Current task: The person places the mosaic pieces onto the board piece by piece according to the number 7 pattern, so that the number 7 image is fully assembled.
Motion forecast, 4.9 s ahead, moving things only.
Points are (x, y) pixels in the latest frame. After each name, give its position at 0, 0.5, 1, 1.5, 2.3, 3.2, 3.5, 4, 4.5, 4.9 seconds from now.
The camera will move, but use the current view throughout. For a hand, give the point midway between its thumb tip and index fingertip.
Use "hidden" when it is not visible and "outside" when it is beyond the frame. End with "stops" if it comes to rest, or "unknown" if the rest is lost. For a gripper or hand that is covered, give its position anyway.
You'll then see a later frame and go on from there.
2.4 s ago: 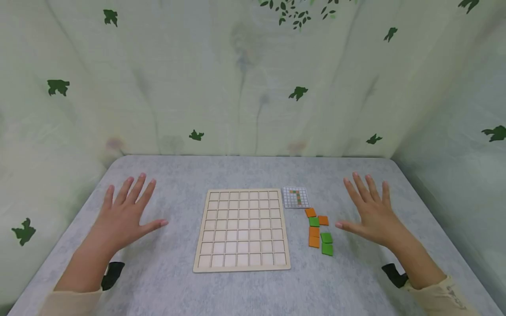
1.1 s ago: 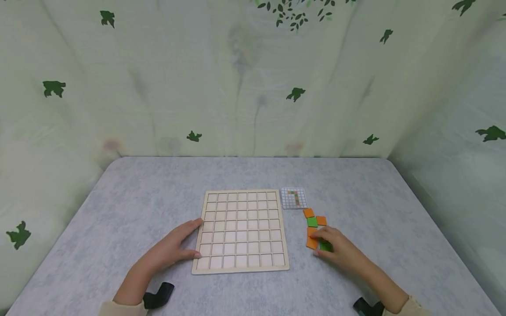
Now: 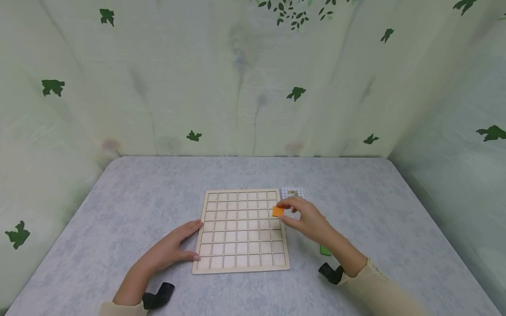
orange square tile: (278, 212) (239, 195) (233, 204) stops
green square tile: (326, 238) (326, 238) (326, 238) (326, 238) (326, 238) (326, 238) (326, 238) (319, 226) (272, 201) (244, 191)
right hand: (269, 212) (233, 195) (225, 203) (223, 204) (274, 197) (320, 238) (319, 238) (312, 226) (267, 203) (239, 192)

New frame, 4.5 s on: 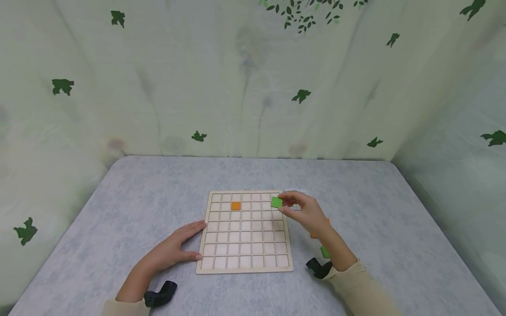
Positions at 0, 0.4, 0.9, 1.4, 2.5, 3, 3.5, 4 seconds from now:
green square tile: (277, 202) (249, 191) (247, 204) stops
orange square tile: (313, 235) (313, 235) (313, 235) (313, 235) (313, 235) (315, 236) (315, 237) (288, 214)
right hand: (272, 204) (244, 193) (240, 203) (239, 203) (306, 225) (307, 236) (306, 237) (281, 215)

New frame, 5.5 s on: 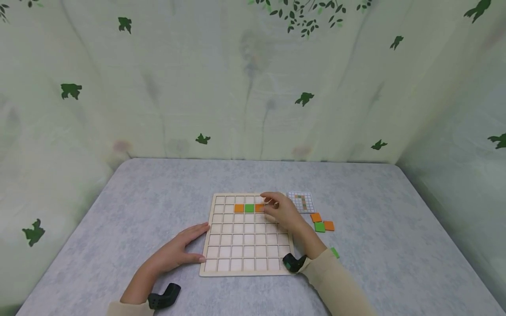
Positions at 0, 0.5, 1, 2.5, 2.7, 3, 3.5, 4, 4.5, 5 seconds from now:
green square tile: (319, 226) (319, 226) (319, 226) (267, 229) (263, 225) (262, 217) stops
right hand: (254, 201) (281, 203) (307, 222) (259, 227) (254, 223) (253, 217) (251, 216) (270, 208) (303, 213) (305, 220)

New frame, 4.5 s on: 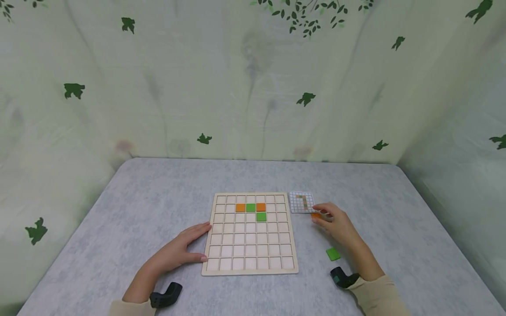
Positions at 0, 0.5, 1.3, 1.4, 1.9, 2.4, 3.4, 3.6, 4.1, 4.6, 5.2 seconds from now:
orange square tile: (316, 217) (315, 219) (280, 218) (274, 221) (262, 227) stops
green square tile: (333, 254) (333, 254) (333, 254) (333, 254) (333, 254) (333, 254) (334, 254) (332, 254) (313, 242) (273, 234) (262, 239)
right hand: (305, 213) (307, 220) (271, 219) (264, 222) (253, 227) (264, 217) (321, 253) (321, 254) (302, 243) (264, 234) (253, 239)

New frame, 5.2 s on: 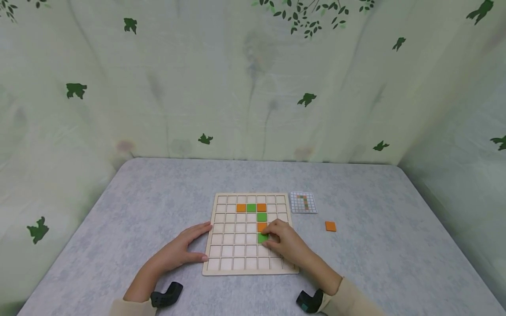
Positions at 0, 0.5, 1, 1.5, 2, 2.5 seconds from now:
orange square tile: (330, 226) (330, 226) (330, 226) (330, 227) (307, 226) (269, 249)
right hand: (254, 239) (276, 225) (314, 222) (322, 228) (299, 227) (261, 248)

